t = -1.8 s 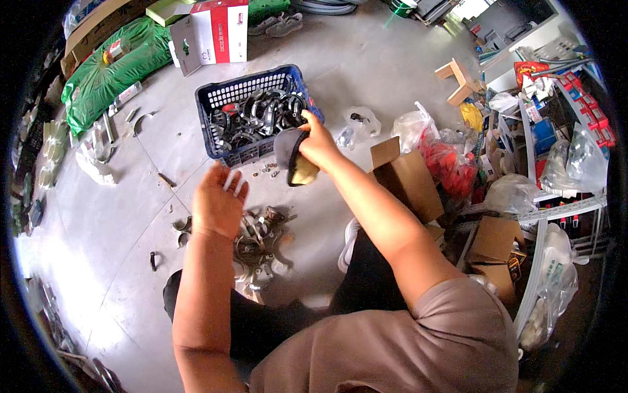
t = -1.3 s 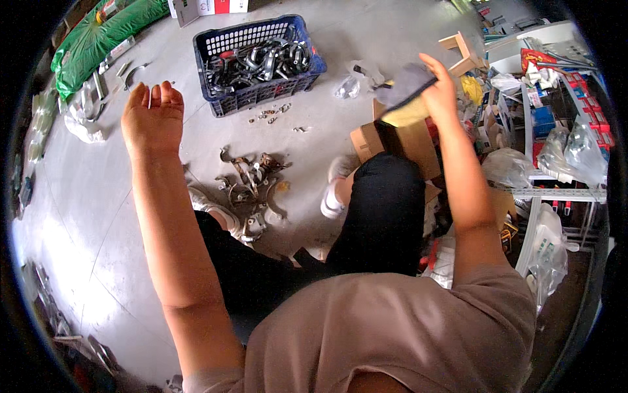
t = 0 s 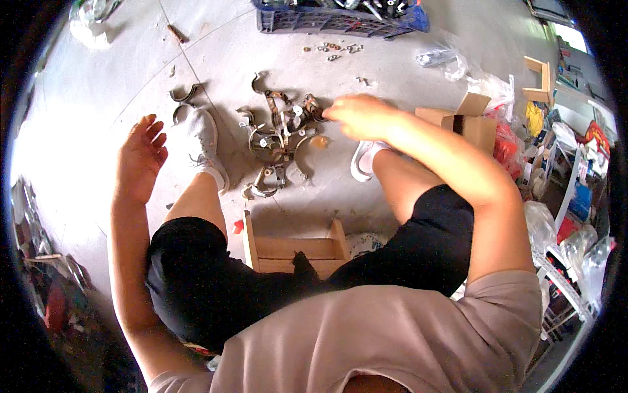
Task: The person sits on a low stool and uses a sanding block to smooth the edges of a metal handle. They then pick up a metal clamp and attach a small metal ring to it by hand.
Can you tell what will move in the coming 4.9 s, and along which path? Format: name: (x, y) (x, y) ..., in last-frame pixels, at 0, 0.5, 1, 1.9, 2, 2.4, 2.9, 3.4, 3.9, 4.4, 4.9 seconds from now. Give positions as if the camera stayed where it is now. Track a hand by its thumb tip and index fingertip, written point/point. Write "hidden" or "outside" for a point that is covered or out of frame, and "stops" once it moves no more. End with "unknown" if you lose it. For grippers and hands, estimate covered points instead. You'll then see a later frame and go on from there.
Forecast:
large hinged metal ring clamp: (267, 179) (264, 180) (235, 151) (194, 173) (194, 174) (202, 177) (208, 175) (217, 173) (222, 167) (223, 167) (226, 139)
left hand: (143, 122)/(154, 118) (158, 134)/(168, 132) (175, 131)/(185, 130) (192, 132)/(206, 125) (191, 133)/(204, 126) (203, 139)/(216, 133) (212, 150)/(228, 143) (207, 154)/(223, 143) (208, 153)/(222, 138) (216, 155)/(225, 140) (209, 140)/(219, 128)
right hand: (347, 123)/(332, 115) (279, 168)/(285, 166) (282, 153)/(274, 144) (261, 168)/(249, 155) (259, 163)/(247, 150) (252, 148)/(239, 143) (239, 141)/(235, 135) (242, 132)/(239, 108) (243, 129)/(237, 116) (238, 136)/(238, 126) (237, 116)/(237, 107)

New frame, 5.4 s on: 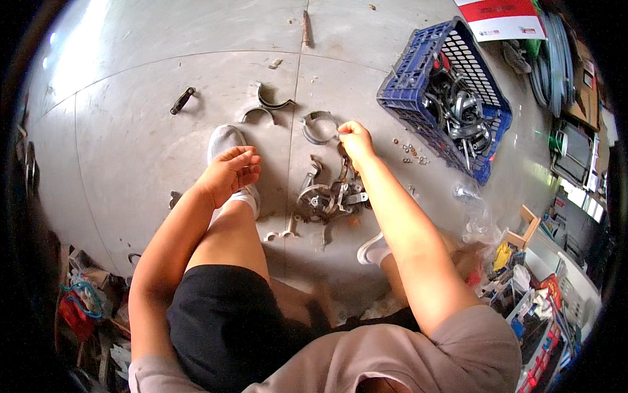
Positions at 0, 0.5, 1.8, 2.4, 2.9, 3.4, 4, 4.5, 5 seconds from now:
curved metal clamp half: (272, 103) (273, 101) (295, 133) (231, 160) (247, 153) (245, 139) stops
curved metal clamp half with boss: (257, 111) (257, 111) (257, 111) (257, 116) (267, 126) (255, 154) (275, 142) (262, 144) (256, 142)
left hand: (248, 151)/(254, 151) (241, 150)/(247, 149) (271, 159)/(267, 157) (226, 153)/(241, 146) (245, 149)/(259, 136) (246, 145)/(262, 126) (257, 152)/(268, 125) (251, 145)/(267, 122) (251, 135)/(263, 129)
right hand: (338, 131)/(338, 126) (289, 110)/(287, 105) (290, 154)/(290, 159) (275, 117)/(277, 116) (285, 141)/(295, 138) (267, 181)/(277, 163) (287, 164)/(297, 152) (284, 159)/(285, 155) (271, 166)/(277, 154)

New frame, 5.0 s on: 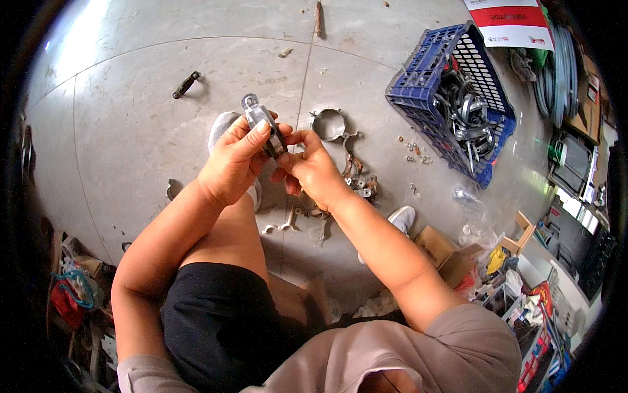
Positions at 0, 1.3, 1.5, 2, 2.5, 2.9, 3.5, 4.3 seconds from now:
curved metal clamp half: (262, 124) (327, 166) (421, 200) (418, 213) (418, 227) (415, 255) (439, 220) (407, 213)
curved metal clamp half with boss: (267, 130) (353, 183) (442, 219) (433, 224) (431, 237) (422, 262) (439, 215) (410, 212)
small metal bolt: hidden hidden hidden (440, 207) (440, 207) (440, 207) (435, 203) (423, 195)
left hand: (263, 121)/(274, 117) (338, 153)/(347, 144) (441, 205)/(443, 196) (430, 221)/(432, 215) (434, 242)/(432, 231) (423, 254)/(414, 238) (434, 230)/(435, 219) (405, 219)/(403, 212)
right hand: (279, 156)/(285, 144) (329, 190)/(329, 192) (403, 222)/(399, 223) (404, 233)/(398, 236) (397, 253)/(390, 250) (379, 280)/(371, 273) (407, 195)/(412, 192) (403, 182)/(409, 182)

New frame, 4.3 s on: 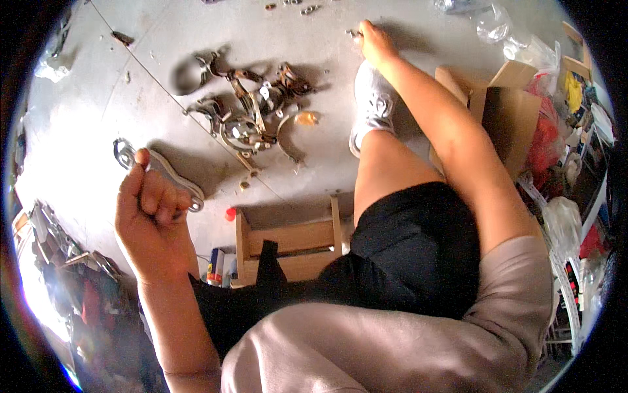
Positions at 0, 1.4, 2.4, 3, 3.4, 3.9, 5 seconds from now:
curved metal clamp half: (132, 159) (199, 165) (67, 342) (109, 318) (110, 319) (97, 323) (86, 311)
curved metal clamp half with boss: (129, 157) (202, 169) (74, 345) (113, 320) (115, 321) (101, 325) (91, 313)
small metal bolt: (357, 34) (195, 204) hidden hidden hidden hidden hidden
small metal nut: hidden hidden hidden hidden (170, 352) hidden (133, 347)
left hand: (133, 168)/(147, 150) (234, 165)/(232, 175) (86, 365)/(97, 343) (140, 351)/(151, 332) (149, 362)/(158, 332) (136, 372)/(145, 342) (117, 354)/(122, 320)
right hand: (353, 36)/(363, 31) (268, 176)/(256, 167) outside (171, 385)/(174, 388) (173, 385)/(189, 332) (147, 377)/(178, 340) (148, 386)/(160, 353)

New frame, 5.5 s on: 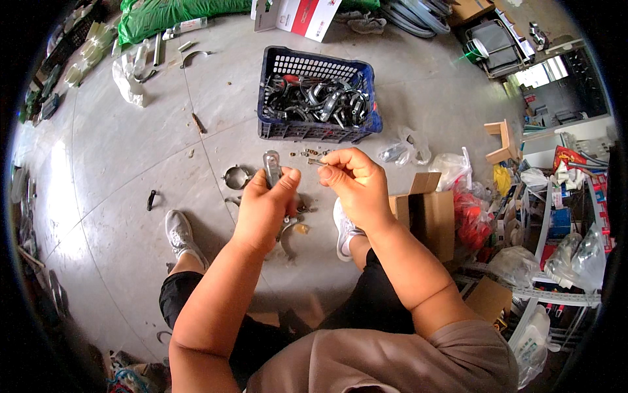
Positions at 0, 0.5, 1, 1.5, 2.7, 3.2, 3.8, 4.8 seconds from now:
curved metal clamp half: (272, 170) (290, 180) (299, 186) (302, 190) (329, 180) (309, 199) (309, 200) (313, 203)
curved metal clamp half with boss: (273, 172) (291, 182) (300, 188) (304, 192) (332, 183) (313, 201) (313, 202) (317, 205)
small metal bolt: (317, 162) (298, 175) (303, 177) hidden (325, 156) (298, 177) stops
left hand: (296, 172)/(291, 177) (311, 190)/(297, 198) (314, 199)/(298, 200) (328, 204)/(329, 200) (287, 174)/(295, 171) (288, 176)/(292, 163) (290, 178)/(294, 168) (280, 163)/(286, 159)
right hand: (320, 170)/(323, 167) (305, 183)/(314, 182) (305, 184)/(317, 183) (305, 177)/(308, 185) (336, 161)/(327, 158) (306, 184)/(304, 185) stops

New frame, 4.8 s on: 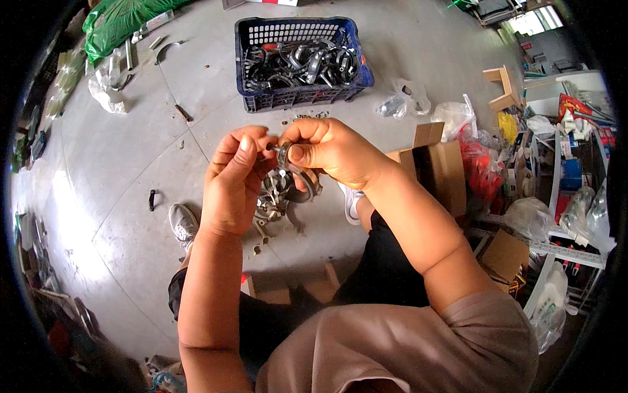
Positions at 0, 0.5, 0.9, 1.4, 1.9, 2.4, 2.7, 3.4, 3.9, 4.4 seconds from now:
curved metal clamp half: (297, 175) (290, 170) (285, 165) (285, 166) (281, 166) (255, 153) (263, 149) (266, 152) (275, 159) (282, 155)
curved metal clamp half with boss: (302, 177) (294, 172) (289, 168) (289, 168) (285, 169) (257, 155) (265, 151) (268, 154) (278, 161) (286, 158)
left hand: (253, 138)/(261, 131) (260, 141)/(264, 141) (258, 143)/(256, 129) (252, 137)/(250, 123) (260, 149)/(254, 127) (240, 144)/(237, 128) (249, 141)/(247, 136) (249, 141)/(253, 136) (252, 137)/(255, 136) (251, 147)/(251, 123)
right hand: (285, 153)/(280, 154) (281, 156)/(275, 152) (278, 157)/(276, 153) (277, 157)/(275, 153) (277, 160)/(276, 154) (264, 161)/(267, 155) (267, 159)/(272, 152) (269, 156)/(275, 148) (272, 156)/(281, 149) (279, 147)/(286, 141)

